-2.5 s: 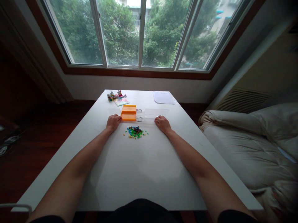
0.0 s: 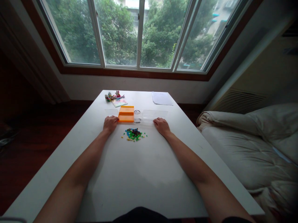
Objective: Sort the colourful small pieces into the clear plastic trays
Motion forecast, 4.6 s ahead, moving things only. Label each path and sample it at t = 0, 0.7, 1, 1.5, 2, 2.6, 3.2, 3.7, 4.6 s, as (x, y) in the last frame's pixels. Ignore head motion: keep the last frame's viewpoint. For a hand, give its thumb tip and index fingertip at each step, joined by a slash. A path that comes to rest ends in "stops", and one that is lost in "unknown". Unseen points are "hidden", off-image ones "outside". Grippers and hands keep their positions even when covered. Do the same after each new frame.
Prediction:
left hand: (117, 121)/(119, 120) (117, 120)/(119, 120) (117, 121)/(119, 120) (116, 120)/(119, 116) (116, 120)/(119, 116) (123, 124)/(124, 122) (136, 138)/(137, 127) (135, 133)/(138, 126) (127, 138)/(129, 130)
right hand: (155, 122)/(154, 122) (157, 123)/(155, 119) (156, 123)/(154, 120) (156, 123)/(154, 119) (156, 123)/(154, 119) (146, 132)/(144, 125) (138, 139)/(137, 128) (139, 134)/(138, 127) (146, 130)/(146, 129)

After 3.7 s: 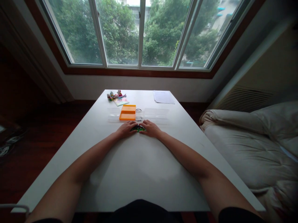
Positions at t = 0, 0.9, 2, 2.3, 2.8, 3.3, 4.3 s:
left hand: (137, 131)/(139, 125) (129, 136)/(130, 128) (143, 144)/(143, 131) (141, 135)/(144, 127) (136, 130)/(140, 126) (131, 134)/(131, 124) (132, 135)/(133, 123)
right hand: (140, 132)/(139, 125) (147, 128)/(147, 127) (147, 133)/(143, 126) (145, 137)/(143, 126) (144, 135)/(143, 126) (136, 130)/(134, 125) (139, 124)/(137, 123)

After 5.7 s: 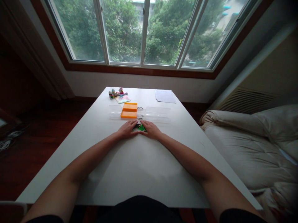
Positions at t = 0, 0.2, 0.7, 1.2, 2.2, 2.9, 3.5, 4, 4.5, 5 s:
left hand: (139, 133)/(139, 122) (138, 130)/(139, 121) (141, 132)/(141, 122) (138, 127)/(140, 122) (129, 123)/(131, 121) (129, 131)/(129, 122) (131, 126)/(133, 120) (126, 129)/(127, 121) (125, 128)/(123, 128) (126, 125)/(125, 124)
right hand: (139, 133)/(139, 121) (142, 131)/(140, 121) (144, 131)/(143, 121) (142, 129)/(142, 123) (145, 130)/(143, 122) (141, 129)/(139, 122) (144, 128)/(141, 121) (149, 135)/(149, 123) stops

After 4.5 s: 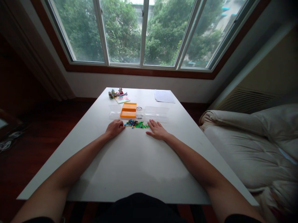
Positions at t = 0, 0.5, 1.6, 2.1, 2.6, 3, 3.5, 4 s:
left hand: (124, 127)/(123, 128) (125, 125)/(125, 123) (129, 130)/(127, 120) (129, 131)/(127, 120) (129, 130)/(128, 121) (129, 129)/(129, 121) (131, 127)/(131, 119) (129, 121)/(130, 120)

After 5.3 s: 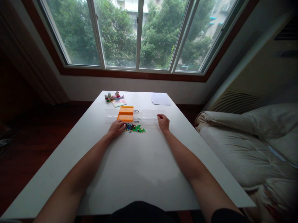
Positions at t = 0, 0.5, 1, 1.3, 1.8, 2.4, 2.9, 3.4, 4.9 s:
small blue piece: hidden hidden (123, 126) (123, 126) (123, 125) (115, 118) hidden hidden (111, 119)
left hand: (125, 126)/(127, 124) (123, 125)/(126, 124) (122, 127)/(124, 127) (123, 127)/(123, 127) (123, 125)/(123, 126) (115, 119)/(116, 117) (109, 120)/(105, 113) (117, 122)/(120, 120) (128, 127)/(129, 127)
right hand: (159, 117)/(157, 115) (158, 118)/(156, 116) (154, 120)/(152, 119) (151, 122)/(148, 121) (150, 123)/(148, 122) (150, 123)/(147, 123) (149, 124)/(146, 124) (145, 129)/(143, 128) (156, 119)/(155, 118)

